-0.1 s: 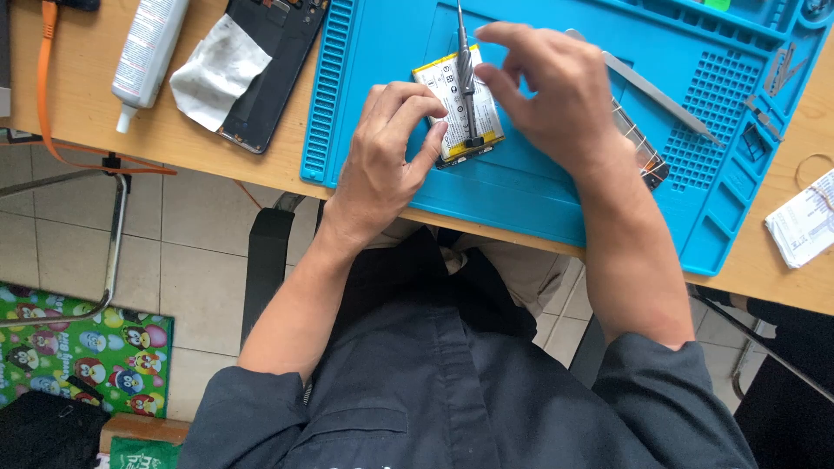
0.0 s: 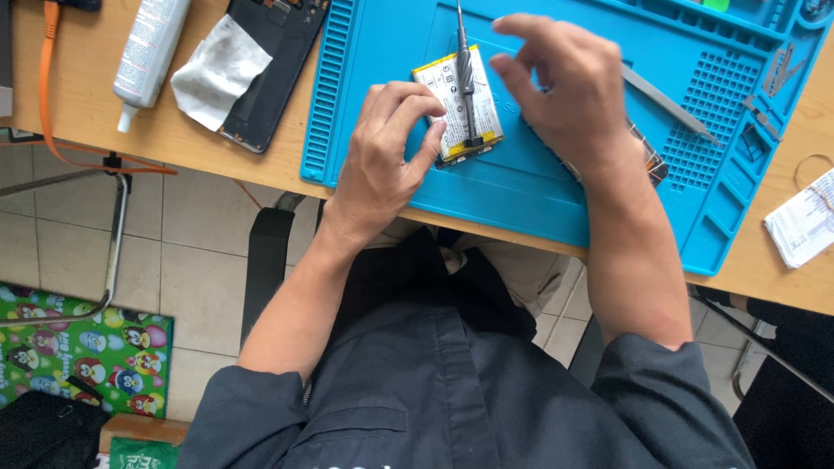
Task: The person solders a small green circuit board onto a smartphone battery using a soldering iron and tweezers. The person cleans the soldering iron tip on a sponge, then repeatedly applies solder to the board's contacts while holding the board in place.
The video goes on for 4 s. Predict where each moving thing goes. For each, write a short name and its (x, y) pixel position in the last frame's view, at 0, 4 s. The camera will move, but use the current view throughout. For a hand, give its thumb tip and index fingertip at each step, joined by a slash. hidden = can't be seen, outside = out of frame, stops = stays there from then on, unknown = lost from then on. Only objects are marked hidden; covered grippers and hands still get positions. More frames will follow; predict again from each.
right hand: (491, 56)/(498, 31) (575, 272)/(570, 271)

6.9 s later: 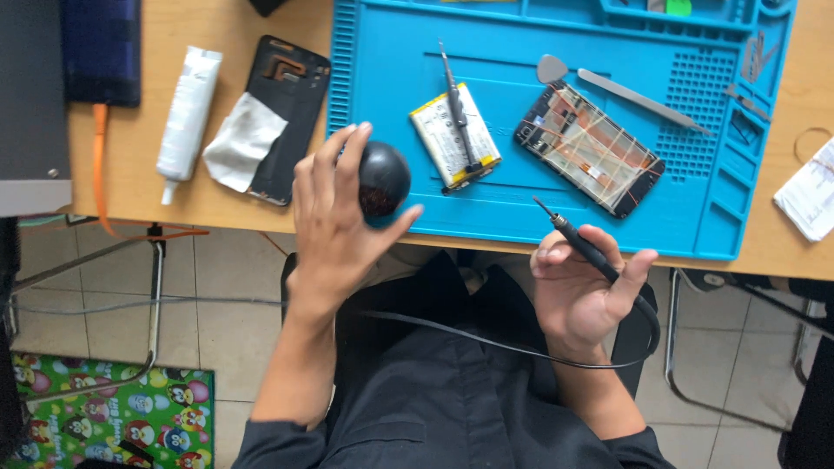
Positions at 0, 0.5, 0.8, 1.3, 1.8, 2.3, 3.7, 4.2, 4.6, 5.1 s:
black soldering iron: (589, 251) (478, 285) (474, 279) (491, 255) (472, 275) (479, 268) (610, 219) (649, 222) (651, 223) (653, 231)
round black soldering tip cleaner: (379, 179) (395, 196) (397, 198) (396, 198) (398, 199) (395, 196) (251, 214) outside hidden hidden
left hand: (417, 208)/(365, 132) (430, 217)/(370, 156) (427, 216)/(371, 161) (428, 214)/(370, 160) (429, 214)/(371, 160) (430, 216)/(369, 159) (300, 222)/(181, 190) outside unknown
right hand: (650, 260)/(584, 230) (455, 268)/(447, 255) (448, 256)/(438, 241) (479, 235)/(458, 226) (455, 274)/(446, 251) (461, 256)/(448, 235) (630, 234)/(611, 204) (639, 220)/(658, 194) (648, 230)/(658, 200) (659, 236)/(653, 205)

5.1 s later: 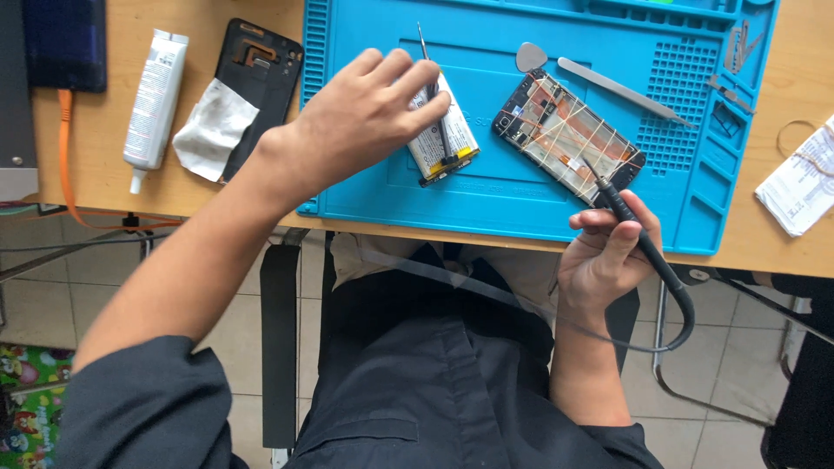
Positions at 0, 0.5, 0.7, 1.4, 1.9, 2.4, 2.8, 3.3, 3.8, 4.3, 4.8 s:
precision screwdriver: (433, 91) (430, 32) (421, 19) stops
silver phone battery with yellow edges: (438, 133) (438, 133) (438, 133) (438, 133) (438, 133) (438, 133) (428, 119) (425, 118) (419, 118) (424, 112) (432, 119)
black soldering iron: (629, 221) (649, 239) (679, 238) (645, 218) (623, 210) (600, 219) (557, 211) (499, 185) (489, 181) stops
metal tweezers: (623, 91) (623, 91) (631, 92) (433, 128) (336, 211) (362, 92) (330, 111) stops
left hand: (419, 106)/(437, 91) (427, 41)/(470, 22) (568, 77)/(593, 64) (417, 80)/(452, 59) (343, 219)/(368, 232) (361, 106)/(367, 85) (433, 196)/(444, 180) (437, 197)/(444, 173) (433, 191)/(430, 153) (434, 188)/(436, 152) (421, 98)/(432, 76)
right hand: (634, 227)/(630, 195) (664, 246)/(657, 205) (692, 263)/(707, 216) (658, 252)/(667, 199) (611, 241)/(628, 195) (587, 244)/(591, 204) (526, 228)/(517, 203) (465, 200)/(460, 185) (454, 196)/(449, 173) stops

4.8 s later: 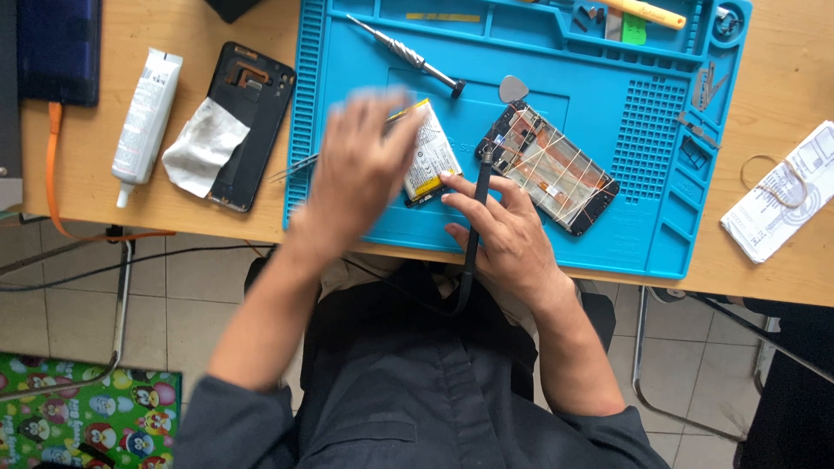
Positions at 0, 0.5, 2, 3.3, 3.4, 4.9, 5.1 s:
black soldering iron: (478, 206) (481, 205) (490, 203) (520, 204) (521, 202) (509, 230) (499, 225)
metal tweezers: (308, 162) (308, 162) (308, 162) (308, 162) (308, 162) (373, 216) (377, 218)
green-handled metal blade: (633, 26) (633, 26) (562, 14) (427, 166) (426, 166) (420, 171) (420, 171)
left hand: (414, 130)/(426, 110) (426, 51)/(431, 44) (517, 68)/(541, 36) (424, 170)/(412, 160) (424, 171)/(411, 160) (407, 208)/(394, 201) (407, 210)/(396, 201)
right hand: (446, 224)/(442, 198) (448, 230)/(448, 198) (445, 226)/(470, 221) (467, 232)/(488, 217) (468, 232)/(488, 217) (495, 225)/(491, 210) (487, 216)/(479, 208)

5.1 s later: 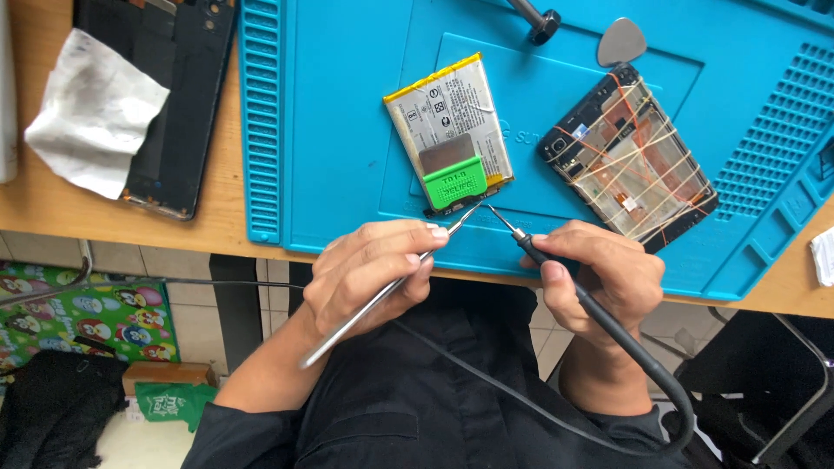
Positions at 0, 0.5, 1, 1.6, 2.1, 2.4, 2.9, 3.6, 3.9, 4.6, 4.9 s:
black soldering iron: (563, 279) (572, 267) (571, 268) (559, 258) (559, 256) (560, 257) (557, 259) (557, 262) stops
right hand: (547, 261)/(535, 242) (552, 256)/(556, 237) (556, 261)/(554, 241) (540, 238)/(537, 232) (538, 236)/(536, 230) (536, 235)/(535, 229) (534, 239)/(531, 229) stops

